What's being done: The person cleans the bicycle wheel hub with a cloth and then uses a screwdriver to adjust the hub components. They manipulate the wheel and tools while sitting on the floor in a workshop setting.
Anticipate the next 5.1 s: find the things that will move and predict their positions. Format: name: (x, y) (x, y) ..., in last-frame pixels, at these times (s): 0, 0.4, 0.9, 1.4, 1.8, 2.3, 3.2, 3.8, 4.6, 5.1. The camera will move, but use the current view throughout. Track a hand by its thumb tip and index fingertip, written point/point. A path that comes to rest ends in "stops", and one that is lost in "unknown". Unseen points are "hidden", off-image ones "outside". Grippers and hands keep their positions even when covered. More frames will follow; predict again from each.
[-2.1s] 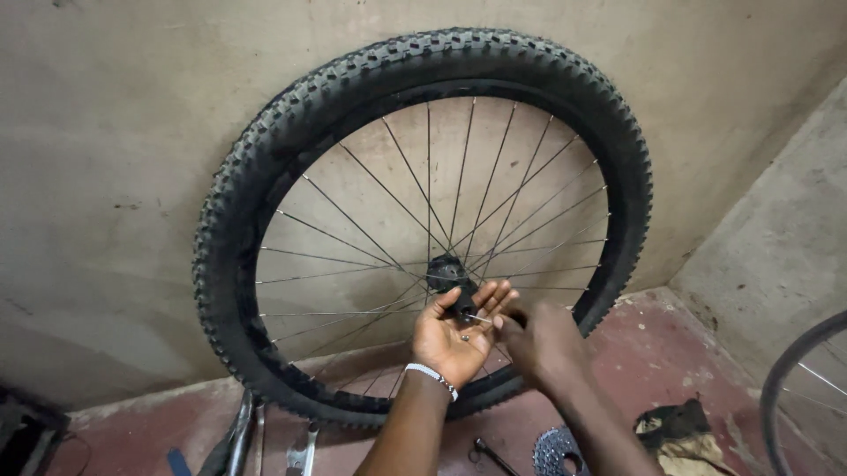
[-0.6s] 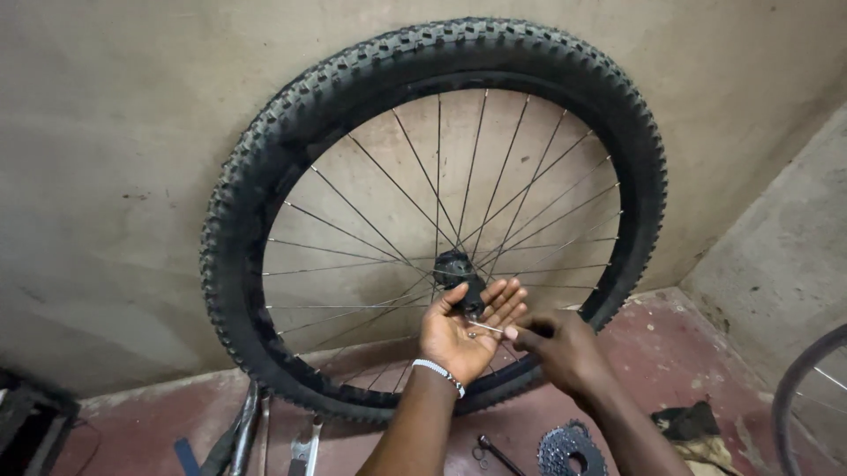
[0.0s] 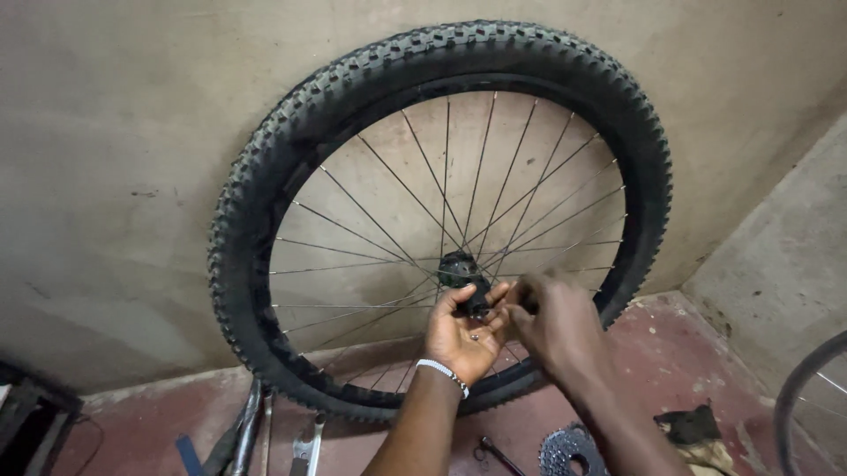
small screwdriver with black handle: (513, 307) (499, 290) hidden hidden hidden hidden (507, 294) (517, 294) (510, 303) (521, 308)
small steel ball bearings: (474, 337) (473, 337) hidden hidden hidden (476, 334) (459, 346) (461, 343) hidden hidden
left hand: (467, 285)/(497, 282) (476, 275)/(488, 292) (482, 280)/(484, 296) (489, 280)/(483, 296) (492, 278)/(486, 296) (487, 279)/(490, 298) (461, 287)/(481, 296) (468, 283)/(481, 299) (473, 278)/(491, 298) (483, 273)/(494, 304)
right hand: (507, 311)/(518, 304) (488, 290)/(491, 275) (493, 220)/(473, 235) (486, 212)/(471, 230) (480, 209)/(466, 231) (512, 220)/(492, 241) (539, 230)/(515, 257) (564, 232)/(534, 272) (577, 249)/(556, 265) (518, 289)/(526, 319)

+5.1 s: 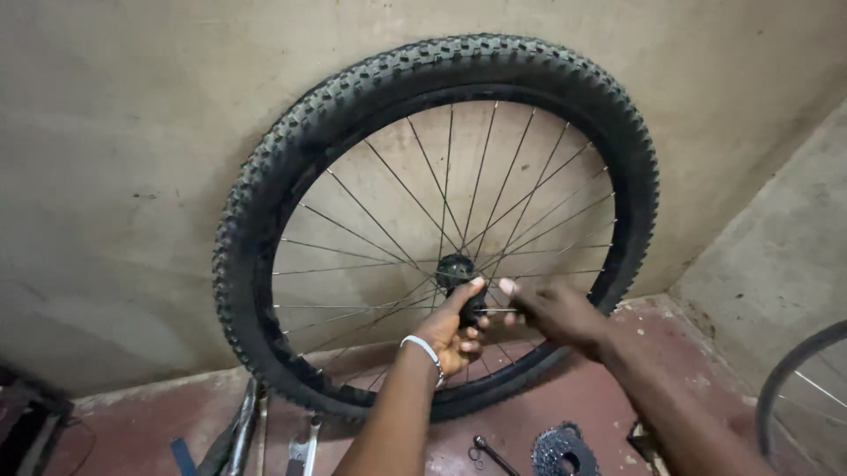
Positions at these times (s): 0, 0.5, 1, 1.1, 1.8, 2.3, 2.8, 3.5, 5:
small screwdriver with black handle: (513, 311) (494, 328) (481, 324) (482, 325) (483, 322) (478, 319) (486, 317) (487, 320) (500, 336)
left hand: (477, 278)/(488, 308) (470, 276)/(483, 309) (472, 283)/(484, 309) (473, 283)/(487, 310) (476, 282)/(493, 313) (477, 283)/(489, 314) (474, 281)/(492, 311) (455, 311)/(489, 297) (460, 292)/(484, 301)
right hand: (510, 293)/(519, 322) (498, 331)/(489, 344) (490, 321)/(475, 340) (494, 325)/(482, 348) (482, 332)/(476, 331) (478, 329)/(474, 333) (488, 330)/(483, 337) (491, 332)/(499, 344) (493, 332)/(490, 342)

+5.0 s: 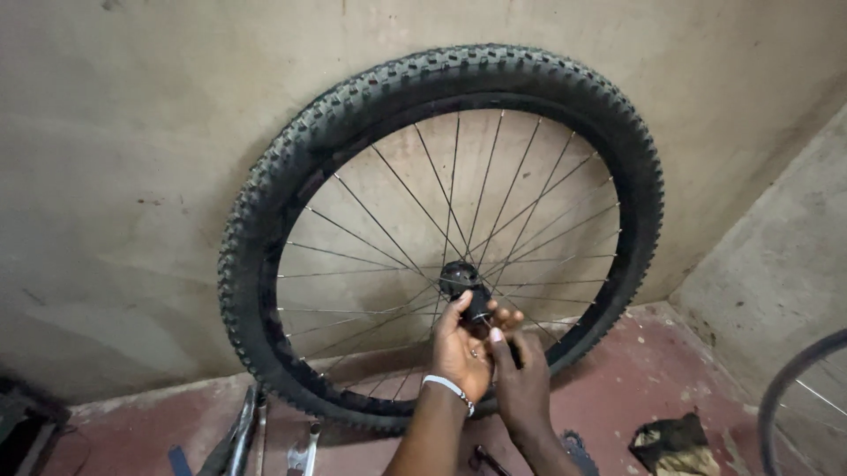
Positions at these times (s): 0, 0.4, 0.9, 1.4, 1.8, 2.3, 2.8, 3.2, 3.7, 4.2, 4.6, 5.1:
small screwdriver with black handle: (503, 341) (494, 333) (500, 344) (498, 338) (523, 330) (521, 312) (506, 286) (502, 282) (492, 278) (499, 272) (505, 283) (532, 307)
thin silver metal ring: hidden hidden hidden hidden hidden hidden hidden hidden hidden (481, 327) (484, 328) (485, 357)
right hand: (496, 336)/(493, 347) (495, 329)/(484, 341) (504, 326)/(491, 339) (500, 319)/(484, 316) (532, 330)/(526, 341) (529, 318)/(527, 312) (506, 303)/(504, 292) (502, 296)/(498, 286) (486, 282)/(480, 264) (481, 276)/(491, 251) (489, 283)/(495, 260) (518, 311)/(521, 300)

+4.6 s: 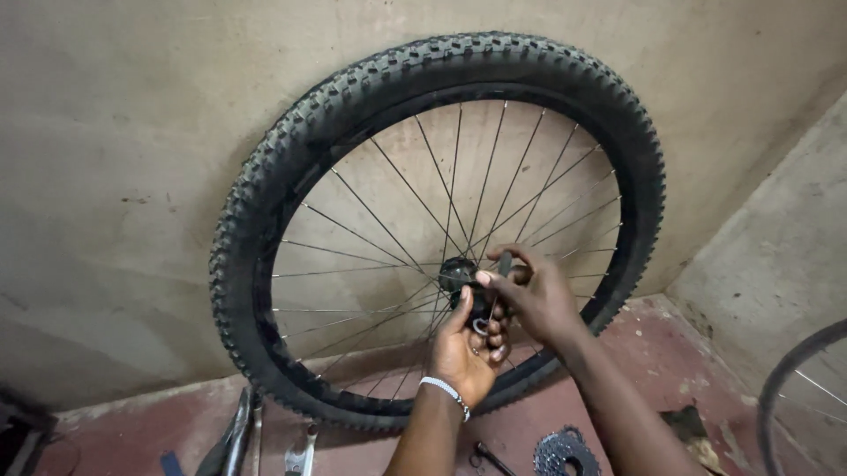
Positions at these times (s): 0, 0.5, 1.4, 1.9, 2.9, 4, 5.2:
small screwdriver with black handle: (500, 280) (528, 304) (529, 337) (524, 339) (529, 347) (500, 350) (529, 335)
thin silver metal ring: (480, 327) (481, 355) stops
right hand: (485, 281)/(489, 257) (515, 309)/(517, 297) (533, 335)/(529, 330) (529, 339)/(527, 332) (540, 352)/(535, 344) (509, 350)/(492, 346) (525, 341)/(531, 328)

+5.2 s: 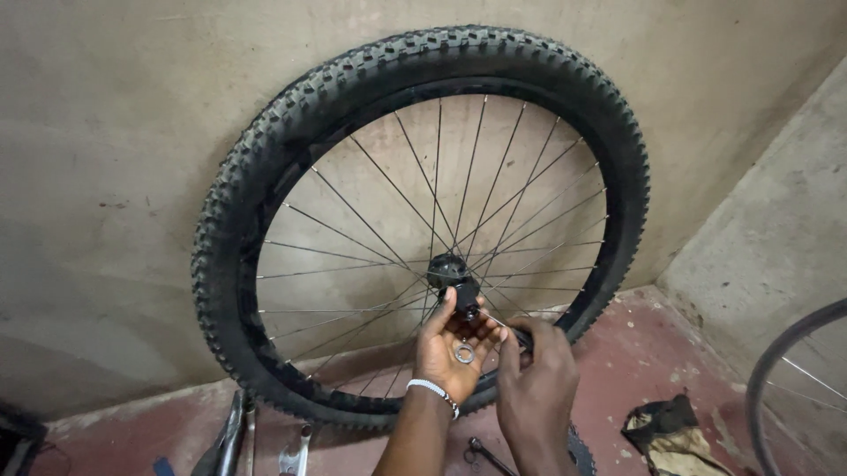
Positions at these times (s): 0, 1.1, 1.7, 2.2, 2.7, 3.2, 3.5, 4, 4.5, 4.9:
small screwdriver with black handle: (512, 333) (509, 347) (487, 344) (493, 344) (503, 341) (514, 357) (515, 347) (503, 328) (513, 345) (512, 349)
right hand: (509, 339)/(514, 326) (515, 356)/(510, 347) (504, 350)/(486, 350) (494, 349)/(485, 355) (496, 346)/(499, 336) (511, 365)/(504, 353) (508, 353)/(510, 343) (495, 336)/(496, 322) (506, 354)/(499, 343) (504, 354)/(502, 346)

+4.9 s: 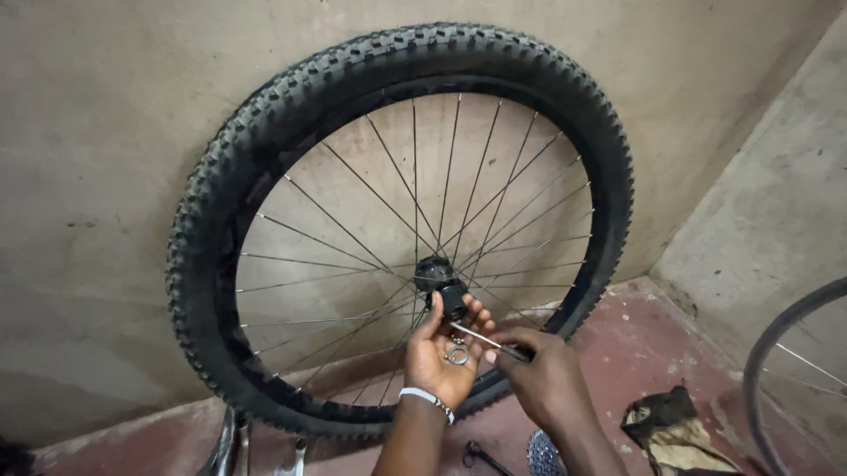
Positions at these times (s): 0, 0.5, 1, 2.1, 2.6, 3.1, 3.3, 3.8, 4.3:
small screwdriver with black handle: (500, 348) (499, 330) (494, 334) (501, 357) (622, 332) outside outside outside outside
thin silver metal ring: (458, 356) (457, 353) (457, 354) (460, 357) (571, 397) outside outside hidden hidden
small steel ball bearings: (458, 341) (457, 339) (457, 340) (461, 343) (571, 386) outside outside outside hidden
left hand: (434, 294)/(465, 297) (433, 294)/(466, 298) (434, 294)/(466, 298) (434, 298)/(470, 302) (539, 338)/(576, 345) (674, 430)/(717, 466) (679, 440)/outside (701, 437)/outside (719, 442)/outside
right hand: (492, 354)/(490, 345) (496, 332)/(500, 327) (489, 336)/(484, 334) (503, 366)/(496, 359) (638, 332)/(632, 333) outside outside outside outside

